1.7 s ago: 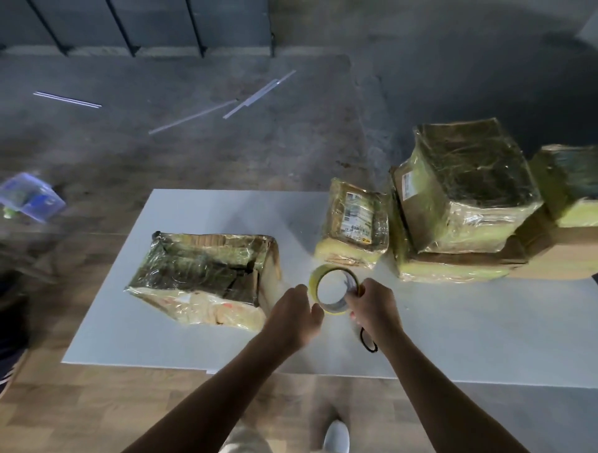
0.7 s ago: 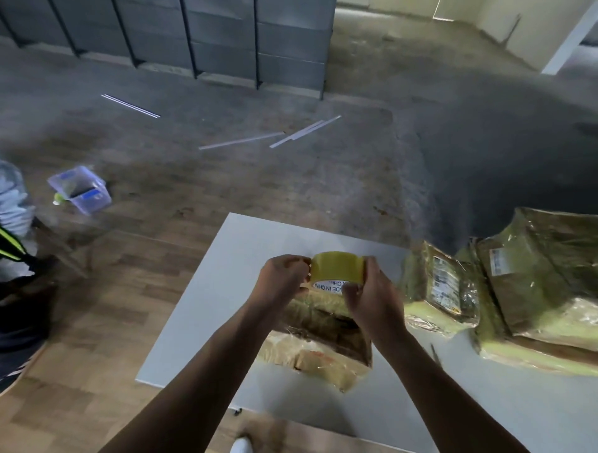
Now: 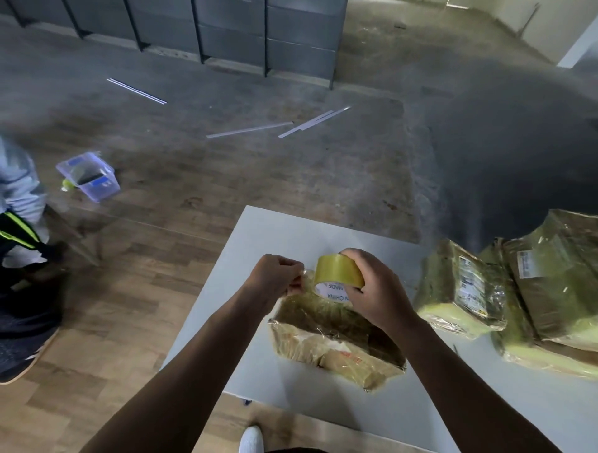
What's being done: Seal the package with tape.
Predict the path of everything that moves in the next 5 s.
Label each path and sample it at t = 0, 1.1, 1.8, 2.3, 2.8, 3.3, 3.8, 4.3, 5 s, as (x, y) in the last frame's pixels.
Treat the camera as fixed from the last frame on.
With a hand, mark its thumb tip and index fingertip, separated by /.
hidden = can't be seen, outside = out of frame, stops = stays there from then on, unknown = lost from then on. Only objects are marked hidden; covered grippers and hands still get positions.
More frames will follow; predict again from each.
tape-wrapped cardboard package: (335, 338) (335, 338) (335, 338) (330, 332) (332, 335) (345, 340) (342, 338) (343, 333) (347, 339)
yellow packing tape roll: (338, 276) (320, 294) (315, 296) (316, 296) (320, 293) (332, 297) (351, 302) (387, 320) (398, 324)
left hand: (301, 269)/(307, 274) (263, 277)/(258, 281) (286, 305)/(281, 303) (277, 313)/(276, 308) (290, 280)/(288, 298) (299, 275)/(288, 303) (317, 288)/(288, 305) (315, 292)/(285, 279) (343, 308)/(333, 299)
right hand: (344, 281)/(340, 254) (313, 290)/(300, 272) (307, 295)/(298, 278) (306, 297)/(300, 279) (310, 294)/(301, 268) (333, 302)/(321, 268) (347, 308)/(336, 274) (384, 322)/(367, 291) (399, 332)/(381, 300)

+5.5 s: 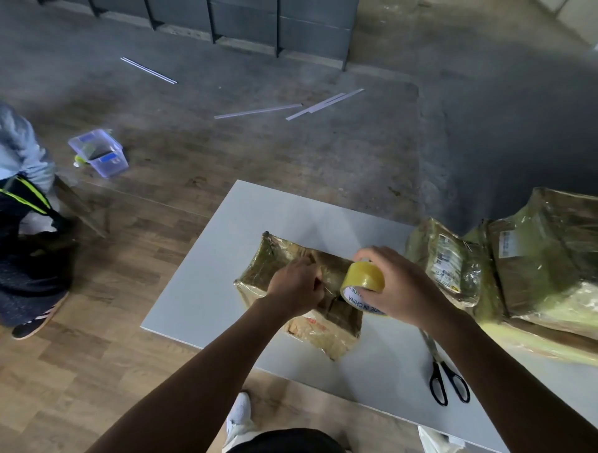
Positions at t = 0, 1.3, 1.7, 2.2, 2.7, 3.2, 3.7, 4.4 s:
tape-wrapped cardboard package: (301, 295) (317, 285) (314, 287) (316, 288) (319, 289) (320, 288) (319, 289) (340, 267)
yellow packing tape roll: (363, 286) (391, 318) (383, 313) (388, 314) (392, 318) (367, 324) (370, 328) (370, 255)
left hand: (320, 278)/(319, 276) (373, 347)/(351, 310) (327, 322)/(342, 308) (339, 328)/(357, 262) (342, 328)/(357, 274) (328, 330)/(342, 304) (334, 332)/(352, 304) (313, 288)/(319, 240)
right hand: (355, 287)/(354, 258) (390, 312)/(372, 285) (383, 313)/(367, 283) (393, 316)/(384, 294) (397, 321)/(384, 295) (366, 327)/(361, 300) (368, 329)/(363, 301) (375, 255)/(369, 223)

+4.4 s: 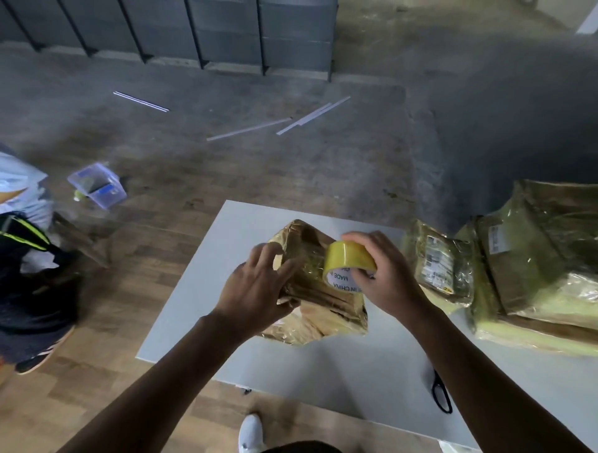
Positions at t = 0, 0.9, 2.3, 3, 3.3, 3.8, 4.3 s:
tape-wrapped cardboard package: (308, 285) (268, 278) (265, 284) (290, 300) (281, 304) (287, 303) (298, 302)
yellow packing tape roll: (349, 266) (343, 284) (336, 313) (308, 278) (282, 276) (298, 284) (325, 292)
left hand: (296, 304)/(297, 257) (242, 303)/(248, 252) (272, 311)/(304, 280) (270, 313)/(272, 259) (248, 315)/(261, 267) (250, 330)/(253, 282) (257, 323)/(257, 280)
right hand: (353, 266)/(344, 235) (346, 283)/(324, 257) (342, 316)/(323, 286) (318, 281)/(306, 249) (295, 284)/(275, 247) (303, 290)/(284, 260) (329, 293)/(310, 261)

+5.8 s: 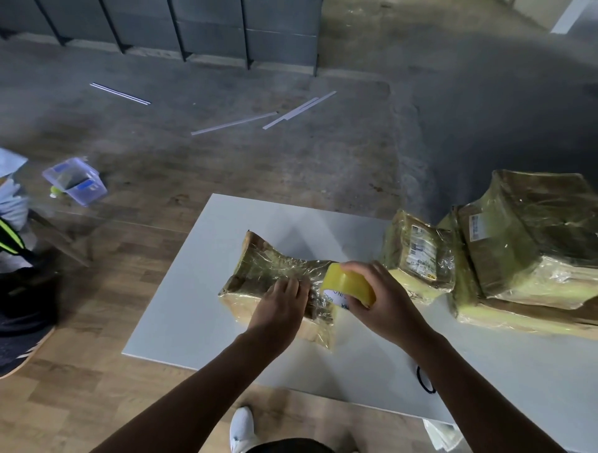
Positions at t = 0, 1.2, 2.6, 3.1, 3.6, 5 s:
tape-wrapped cardboard package: (280, 288) (285, 287) (289, 283) (283, 283) (285, 275) (282, 270)
yellow packing tape roll: (347, 286) (361, 308) (310, 258) (318, 263) (343, 273) (347, 298)
left hand: (282, 321)/(299, 289) (320, 297)/(345, 278) (257, 292)/(264, 246) (256, 290)/(266, 247) (280, 296)/(295, 260) (314, 286)/(340, 260)
right hand: (347, 294)/(340, 261) (362, 315)/(357, 285) (319, 271)/(299, 230) (323, 264)/(303, 235) (339, 262)/(320, 240) (357, 307)/(341, 276)

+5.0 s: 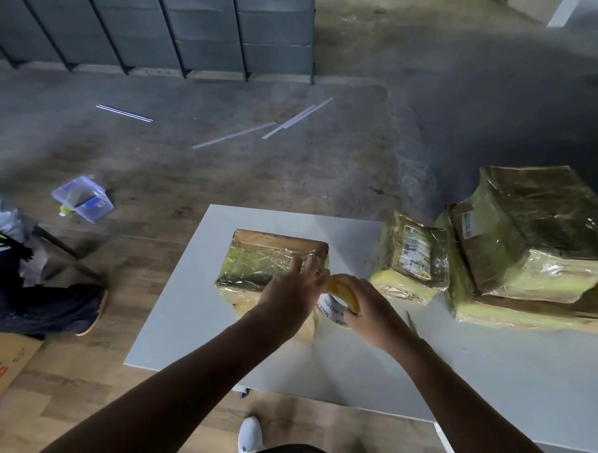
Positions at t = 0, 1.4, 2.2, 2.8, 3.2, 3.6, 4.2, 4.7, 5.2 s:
tape-wrapped cardboard package: (271, 276) (287, 302) (294, 300) (289, 294) (290, 294) (289, 295) (292, 295) (290, 292) (289, 290)
yellow packing tape roll: (337, 301) (308, 286) (377, 305) (360, 320) (368, 320) (365, 321) (378, 322) (372, 320) (387, 344)
left hand: (303, 290)/(328, 263) (233, 313)/(246, 272) (264, 310)/(281, 268) (306, 328)/(324, 303) (312, 325)/(328, 296) (306, 328)/(317, 303) (346, 345)/(358, 314) (348, 337)/(335, 295) (332, 337)/(329, 300)
right hand: (348, 309)/(331, 279) (323, 290)/(302, 258) (373, 309)/(361, 268) (361, 325)/(350, 294) (375, 330)/(374, 302) (375, 328)/(371, 301) (404, 353)/(410, 330) (362, 324)/(375, 313) (397, 350)/(402, 329)

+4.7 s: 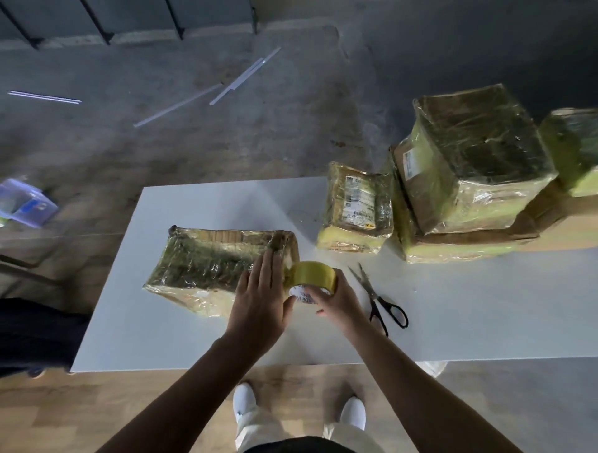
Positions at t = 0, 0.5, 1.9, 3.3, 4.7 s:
yellow packing tape roll: (311, 281) (331, 302) (312, 300) (318, 298) (319, 293)
black-handled scissors: (376, 298) (376, 298) (359, 300) (328, 266) (314, 258)
left hand: (291, 303)/(273, 262) (276, 305)/(270, 268) (324, 320)/(323, 305) (329, 297)/(332, 302) (331, 300)/(331, 304)
right hand: (306, 286)/(320, 272) (346, 304)/(350, 282) (369, 316)/(376, 308) (349, 274)/(339, 256) (335, 266)/(326, 253)

